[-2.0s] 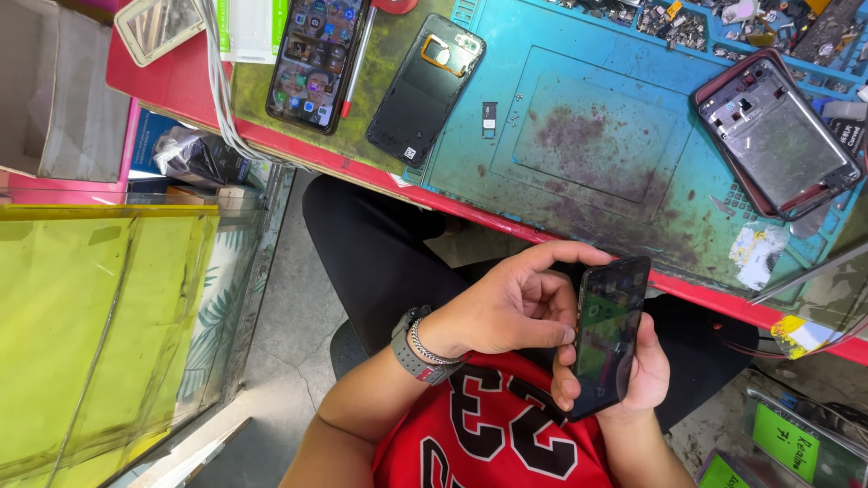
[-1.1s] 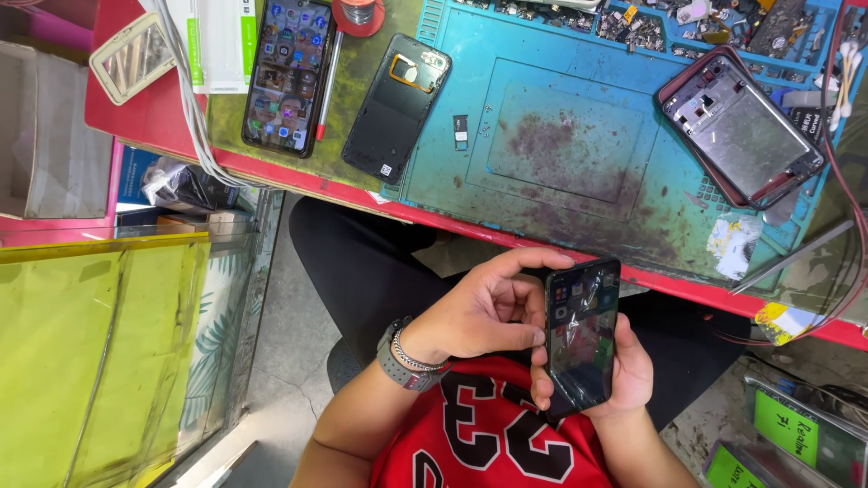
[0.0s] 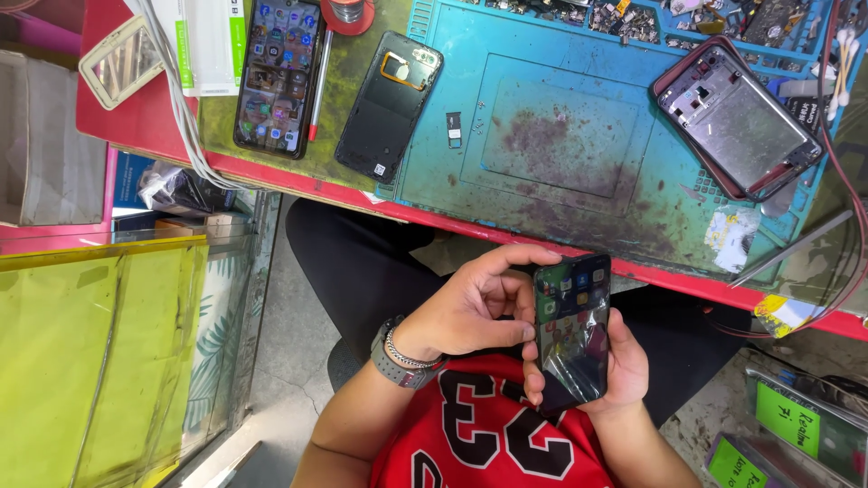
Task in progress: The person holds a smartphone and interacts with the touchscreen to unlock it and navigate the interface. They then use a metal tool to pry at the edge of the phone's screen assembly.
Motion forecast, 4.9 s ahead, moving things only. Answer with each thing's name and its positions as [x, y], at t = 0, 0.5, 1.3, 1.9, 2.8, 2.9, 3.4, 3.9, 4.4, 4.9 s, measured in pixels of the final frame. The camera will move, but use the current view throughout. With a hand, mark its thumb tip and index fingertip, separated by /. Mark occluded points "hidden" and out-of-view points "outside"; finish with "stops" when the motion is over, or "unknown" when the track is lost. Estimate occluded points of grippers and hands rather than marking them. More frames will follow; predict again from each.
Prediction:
black smartphone with exposed back: [572, 332] [567, 332] [566, 333] [564, 332] [556, 298] [553, 298] [554, 303] [593, 341] stops
left hand: [534, 334]/[557, 261] [530, 331]/[550, 261] [528, 332]/[548, 263] [524, 331]/[544, 263] [582, 357]/[538, 217] [581, 357]/[537, 218] [580, 361]/[539, 224] [552, 326]/[572, 276] stops
right hand: [616, 314]/[535, 327] [613, 316]/[529, 323] [612, 317]/[524, 328] [607, 317]/[520, 325] [580, 320]/[561, 274] [575, 322]/[560, 278] [578, 326]/[561, 280] [626, 321]/[559, 329] [621, 320]/[560, 336] [621, 320]/[553, 335]

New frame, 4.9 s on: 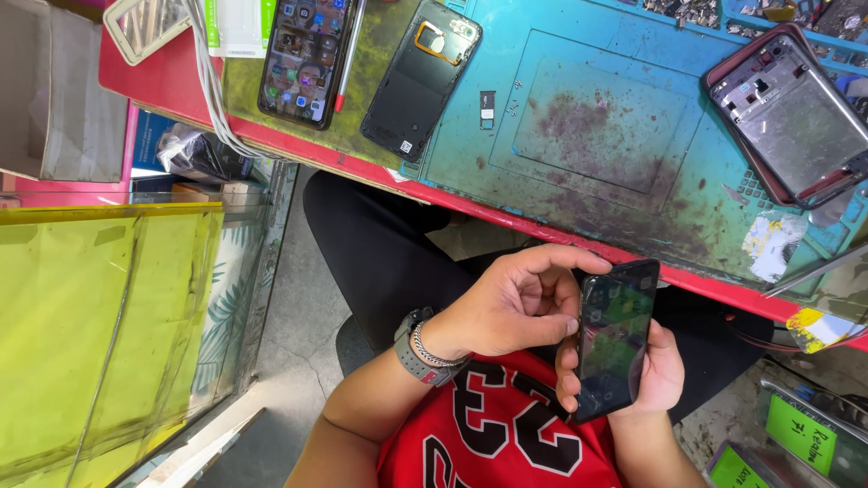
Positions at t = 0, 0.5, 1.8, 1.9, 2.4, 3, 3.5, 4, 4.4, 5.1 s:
black smartphone with exposed back: [614, 340] [606, 339] [585, 317] [585, 317] [590, 310] [597, 310] [603, 308] [604, 306] [587, 317] [581, 333]
left hand: [577, 321]/[605, 268] [566, 321]/[594, 268] [573, 318]/[578, 237] [565, 289]/[578, 240] [586, 325]/[573, 220] [601, 349]/[574, 217] [586, 341]/[575, 222] [584, 341]/[578, 225] [561, 350]/[596, 256] [549, 374]/[600, 280]
right hand: [648, 321]/[575, 331] [643, 323]/[567, 320] [624, 314]/[575, 285] [625, 314]/[562, 294] [633, 305]/[595, 283] [637, 307]/[599, 292] [640, 301]/[603, 285] [629, 323]/[599, 277] [562, 367]/[619, 294] [558, 376]/[608, 328]

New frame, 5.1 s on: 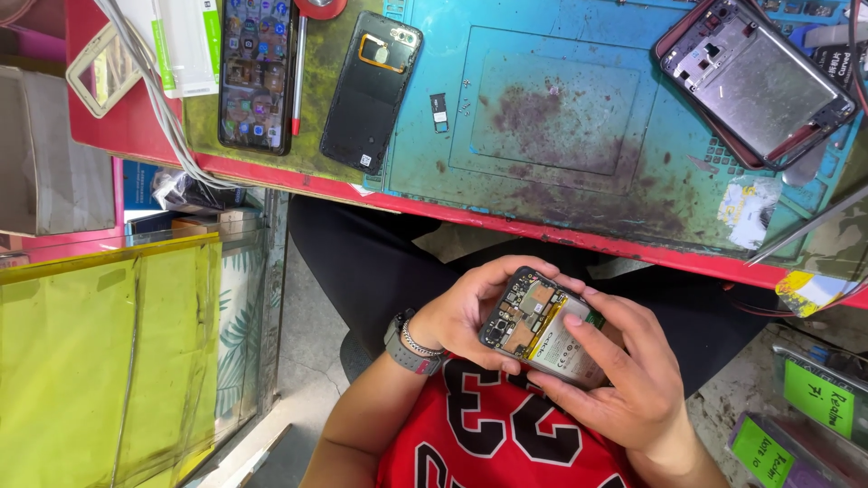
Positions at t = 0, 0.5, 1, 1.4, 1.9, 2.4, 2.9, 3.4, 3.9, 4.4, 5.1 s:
black smartphone with exposed back: [545, 328] [572, 339] [550, 348] [551, 350] [602, 314] [624, 305] [624, 317] [627, 331] [626, 340] stops
left hand: [514, 373]/[555, 273] [541, 372]/[536, 351] [531, 396]/[537, 370] [527, 395]/[537, 370] [554, 327]/[550, 237] [558, 300]/[573, 232] [560, 294]/[585, 246] [571, 314]/[591, 260] [572, 326]/[595, 269] [566, 322]/[586, 268] [569, 323]/[584, 268]
right hand: [533, 372]/[572, 319] [552, 379]/[591, 323] [555, 397]/[536, 365] [543, 405]/[540, 364] [654, 323]/[606, 269] [680, 299]/[616, 258] [681, 302]/[615, 261] [687, 309]/[600, 295] [689, 322]/[612, 298] [682, 320]/[605, 292] [678, 319]/[605, 288]

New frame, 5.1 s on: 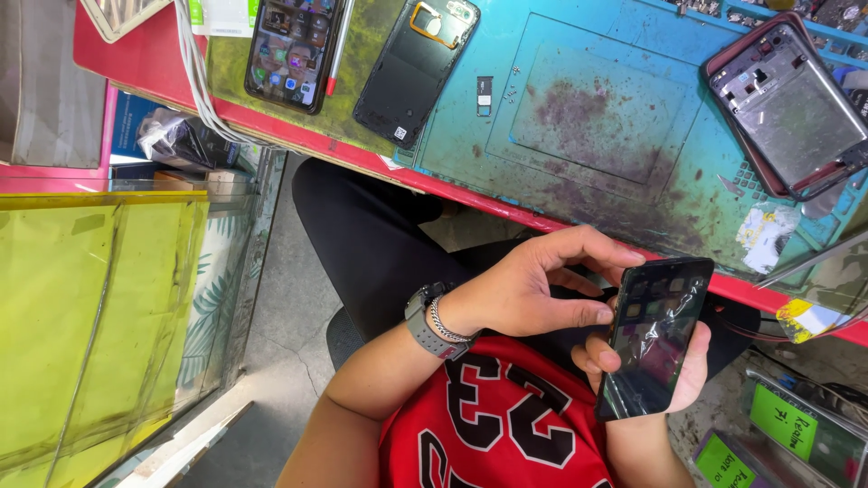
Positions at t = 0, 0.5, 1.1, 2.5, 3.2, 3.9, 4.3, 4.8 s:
black smartphone with exposed back: [652, 338] [645, 338] [648, 339] [664, 338] [617, 321] [573, 334] [547, 359] [531, 369]
left hand: [608, 317]/[633, 263] [601, 314]/[621, 254] [600, 312]/[621, 263] [617, 333]/[639, 255] [584, 297]/[599, 228] [607, 302]/[599, 294] [581, 318]/[569, 318] [558, 329]/[547, 328]
right hand: [704, 325]/[637, 288] [701, 326]/[637, 291] [700, 326]/[624, 294] [724, 315]/[642, 283] [645, 343]/[639, 291] [592, 341]/[583, 295] [566, 367]/[561, 320] [549, 377]/[543, 345]

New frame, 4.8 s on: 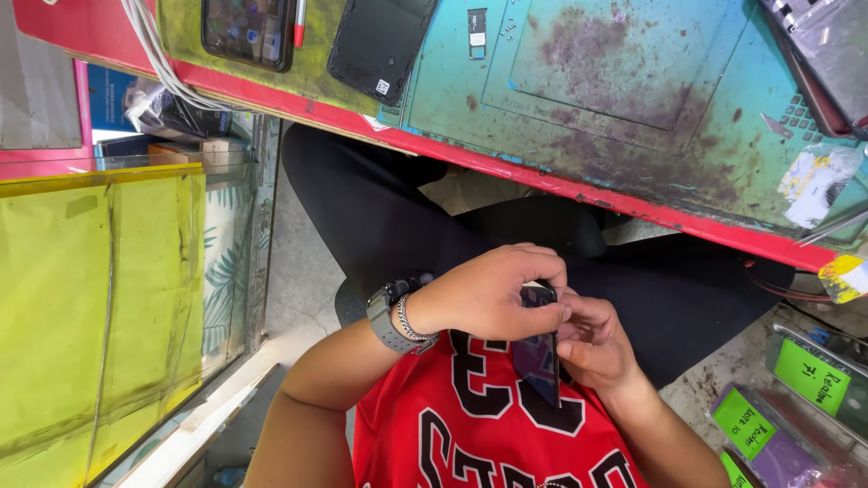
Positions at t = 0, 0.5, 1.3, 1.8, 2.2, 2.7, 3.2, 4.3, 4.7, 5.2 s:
slim metal tweezers: [835, 224] [835, 224] [835, 224] [835, 224] [835, 224] [835, 224] [835, 224] [669, 337] [623, 337] [620, 338]
left hand: [564, 309]/[552, 309] [570, 314]/[560, 316] [561, 295]/[564, 313] [570, 284]/[571, 295] [570, 293]/[570, 299] [566, 294]/[564, 301] [555, 291]/[540, 307] [555, 292]/[550, 316] stops
right hand: [558, 349]/[552, 317] [564, 353]/[561, 317] [549, 361]/[540, 324] [548, 363]/[536, 316] [551, 364]/[536, 318] [552, 365]/[539, 319] [841, 253]/[820, 252] [632, 355]/[646, 335] [593, 348]/[598, 335] [592, 345]/[598, 334]

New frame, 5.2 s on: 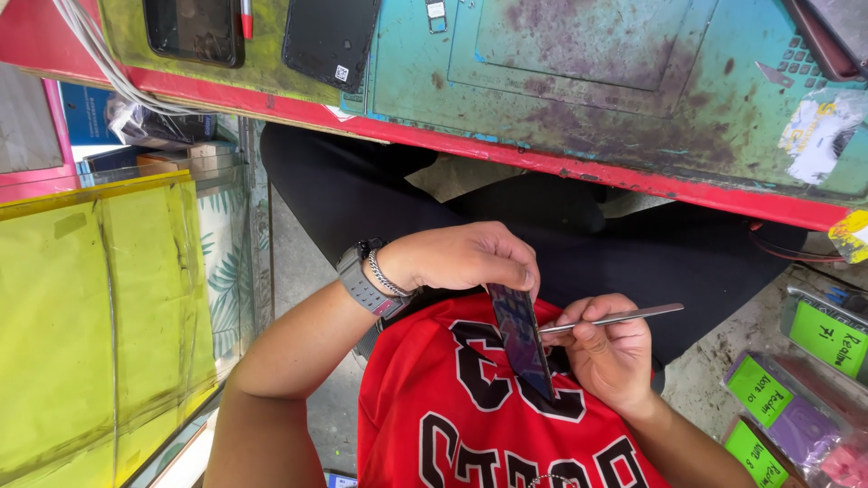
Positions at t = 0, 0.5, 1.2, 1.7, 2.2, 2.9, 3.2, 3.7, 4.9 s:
left hand: [530, 278]/[532, 302] [528, 281]/[531, 305] [530, 281]/[531, 304] [530, 284]/[529, 307] [528, 281]/[530, 303] [530, 284]/[531, 305] [532, 281]/[532, 305] [532, 281]/[535, 303] [507, 300]/[517, 318]

